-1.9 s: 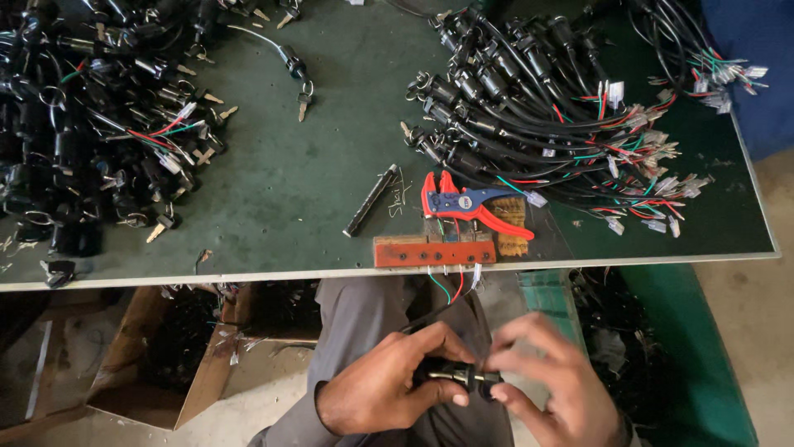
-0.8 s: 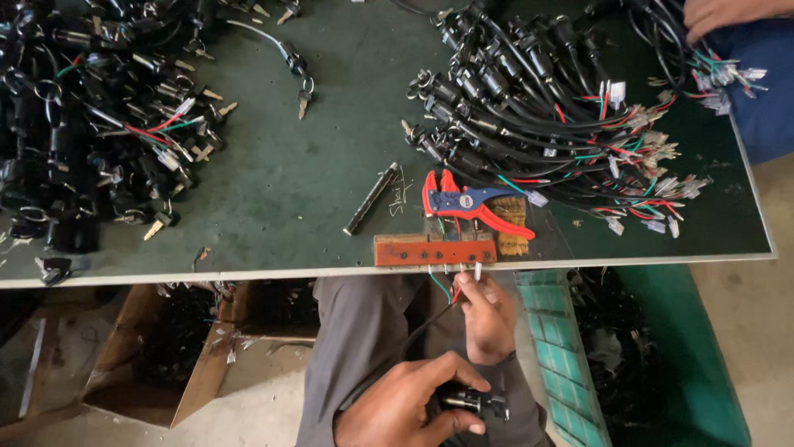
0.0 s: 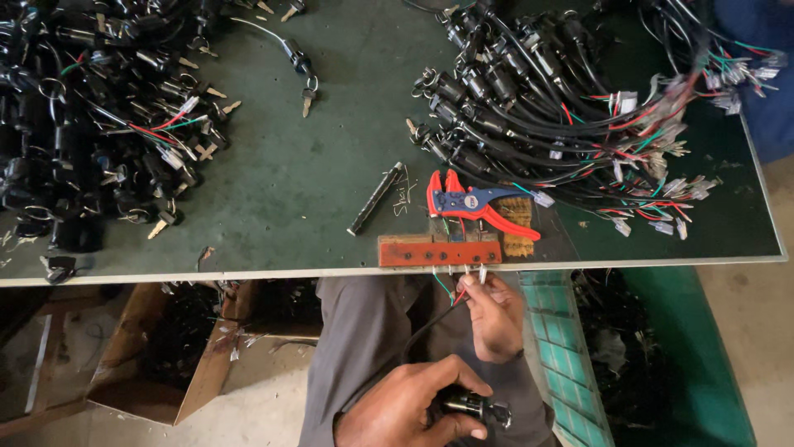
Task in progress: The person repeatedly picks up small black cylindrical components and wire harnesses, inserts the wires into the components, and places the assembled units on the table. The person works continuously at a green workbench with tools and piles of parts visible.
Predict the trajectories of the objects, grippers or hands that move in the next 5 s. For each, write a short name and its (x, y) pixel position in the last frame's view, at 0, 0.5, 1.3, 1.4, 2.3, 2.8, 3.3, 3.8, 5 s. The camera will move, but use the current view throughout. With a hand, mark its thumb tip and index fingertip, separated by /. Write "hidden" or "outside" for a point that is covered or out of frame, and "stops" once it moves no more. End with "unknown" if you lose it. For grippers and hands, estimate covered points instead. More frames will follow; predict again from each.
black ignition switch with keys and wire harness: (464, 404) (467, 391) (754, 396) (758, 327) hidden hidden hidden hidden hidden
black ignition switch with keys and wire harness: (298, 58) (298, 58) (298, 58) (298, 58) (387, 190) (396, 338) (398, 348) (409, 339) (410, 302)
left hand: (475, 430)/(478, 390) (478, 423)/(478, 378) (387, 316)/(409, 296) (371, 302)/(394, 295) (404, 176)/(395, 161) (429, 336)/(425, 305) (432, 341)/(434, 332) (445, 337)/(449, 328) (438, 290)/(437, 290)
right hand: (469, 280)/(467, 273) (481, 266)/(474, 273) (563, 267)/(556, 251) (588, 210)/(583, 198) (501, 331)/(497, 309) (469, 347)/(454, 362) (476, 347)/(469, 336) (472, 355)/(464, 336) (461, 285)/(468, 286)

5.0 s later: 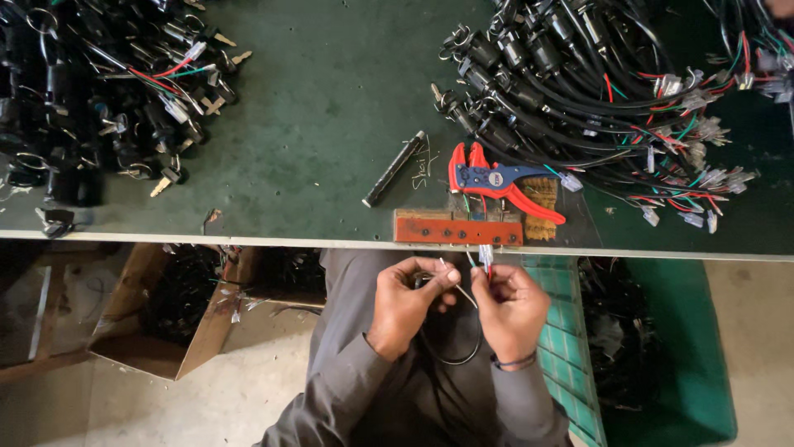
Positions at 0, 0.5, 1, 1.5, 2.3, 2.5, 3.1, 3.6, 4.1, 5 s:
black ignition switch with keys and wire harness: (421, 282) (422, 277) (422, 274) (430, 278) (427, 276) (424, 276) (425, 281) (423, 280) (437, 318) (451, 352)
left hand: (451, 272)/(450, 271) (451, 265)/(451, 267) (450, 259)/(450, 264) (463, 267)/(467, 282) (460, 265)/(463, 281) (460, 265)/(463, 281) (460, 264)/(464, 284) (459, 263)/(460, 280) (453, 329)/(455, 290) (461, 362)/(468, 336)
right hand: (476, 268)/(482, 269) (472, 262)/(479, 264) (475, 260)/(479, 256) (485, 256)/(485, 251) (481, 253)/(485, 252) (483, 269)/(488, 269) (482, 243)/(489, 236) (492, 271)/(487, 268) (460, 269)/(451, 274) (484, 358)/(482, 334)

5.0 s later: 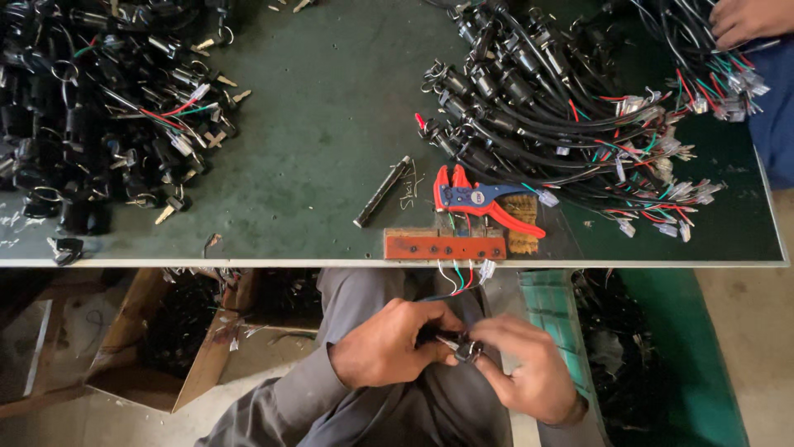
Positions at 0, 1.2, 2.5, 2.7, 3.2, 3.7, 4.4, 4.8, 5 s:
black ignition switch with keys and wire harness: (437, 339) (430, 330) (726, 363) (624, 168) (541, 82) stops
black ignition switch with keys and wire harness: hidden hidden hidden hidden hidden (339, 234) (405, 328) (411, 341) (419, 321)
left hand: (452, 358)/(457, 334) (447, 346)/(456, 320) (401, 397)/(431, 355) (362, 293)/(383, 290) (200, 41)/(185, 0) (366, 243)/(364, 225) (438, 325)/(437, 316) (442, 337)/(458, 325) (452, 321)/(462, 305)
right hand: (475, 357)/(472, 334) (484, 333)/(485, 327) (620, 196)/(627, 169) (613, 149)/(611, 129) (445, 333)/(436, 329) (472, 323)/(471, 298) (457, 335)/(437, 334) (477, 334)/(487, 312) (480, 330)/(477, 323)

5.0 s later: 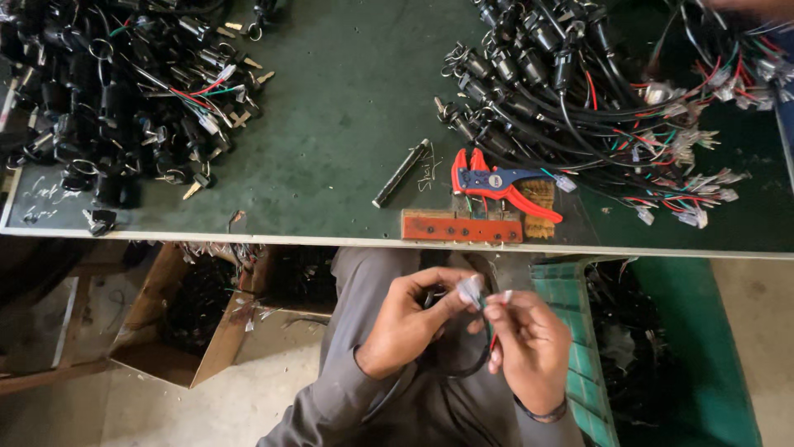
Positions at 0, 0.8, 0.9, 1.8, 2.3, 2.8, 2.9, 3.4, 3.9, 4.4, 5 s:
black ignition switch with keys and wire harness: (433, 299) (428, 303) (432, 297) (429, 265) (446, 268) (443, 270) (441, 268) (441, 270) (440, 265) stops
left hand: (466, 298)/(477, 283) (467, 301)/(463, 301) (467, 292)/(467, 290) (454, 252)/(457, 257) (475, 257)/(478, 273) (472, 256)/(474, 271) (471, 254)/(474, 268) (471, 253)/(472, 270) (469, 251)/(470, 268) (469, 249)/(469, 261) (467, 247)/(468, 258)
right hand: (494, 311)/(491, 303) (469, 308)/(467, 303) (472, 298)/(470, 294) (483, 258)/(489, 255) (496, 256)/(502, 255) (488, 252)/(495, 248) (489, 249)/(494, 245) (501, 252)/(501, 255) (503, 249)/(499, 249) (485, 261)/(480, 255) (481, 260)/(477, 257)

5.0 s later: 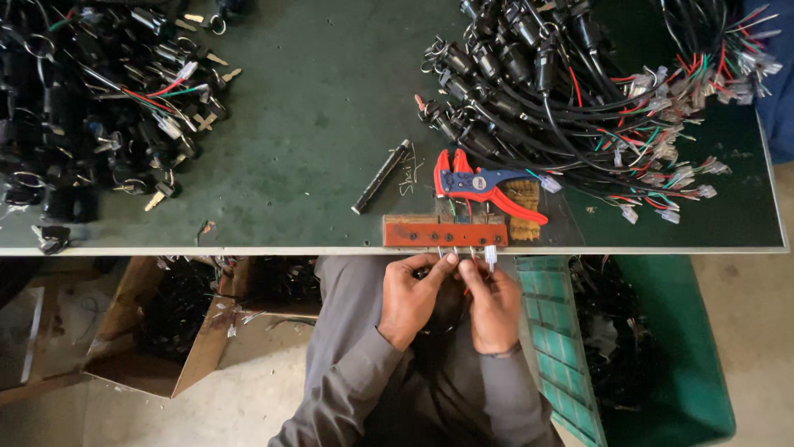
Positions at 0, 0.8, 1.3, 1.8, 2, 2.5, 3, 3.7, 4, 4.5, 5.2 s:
black ignition switch with keys and wire harness: (422, 273) (438, 336) (443, 348) (435, 335) (435, 334) (460, 355) (755, 363) hidden hidden hidden hidden
black ignition switch with keys and wire harness: (228, 4) (228, 4) (228, 4) (228, 4) (228, 4) (228, 4) (228, 4) outside (443, 321) (427, 352) (407, 382)
left hand: (450, 258)/(452, 268) (461, 364)/(456, 328) (459, 372)/(463, 348) (455, 355)/(464, 323) (451, 349)/(461, 316) (462, 374)/(472, 337) (354, 250)/(369, 243) outside (424, 330)/(434, 302) (436, 352)/(437, 319) (454, 347)/(459, 331)
right hand: (465, 270)/(461, 266) (487, 328)/(476, 310) (482, 361)/(480, 348) (567, 325)/(562, 316) (514, 340)/(518, 328) (484, 351)/(481, 351) (625, 235)/(619, 229) (422, 348)/(411, 347) (529, 317)/(528, 286) (485, 336)/(461, 333) (471, 346)/(472, 336)

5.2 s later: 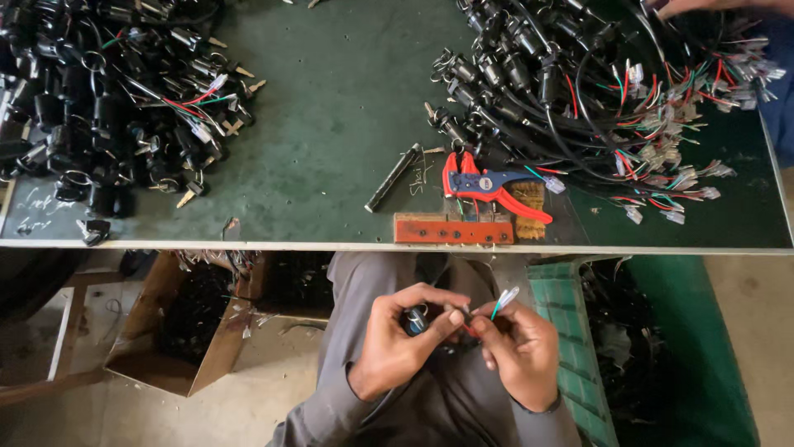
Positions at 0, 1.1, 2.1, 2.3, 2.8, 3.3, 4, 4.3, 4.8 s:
black ignition switch with keys and wire harness: (416, 322) (423, 275) (412, 241) (419, 243) (427, 248) (426, 248) (434, 243) (432, 245) (439, 243)
left hand: (461, 316)/(465, 303) (464, 294)/(462, 291) (448, 249)/(450, 252) (454, 248)/(459, 255) (460, 254)/(463, 266) (459, 252)/(464, 262) stops
right hand: (478, 323)/(478, 315) (470, 299)/(469, 296) (485, 254)/(491, 245) (481, 246)/(489, 239) (483, 256)/(485, 254) (483, 248)/(486, 245) (487, 251)/(478, 265) (489, 247)/(479, 268) (499, 249)/(488, 263)

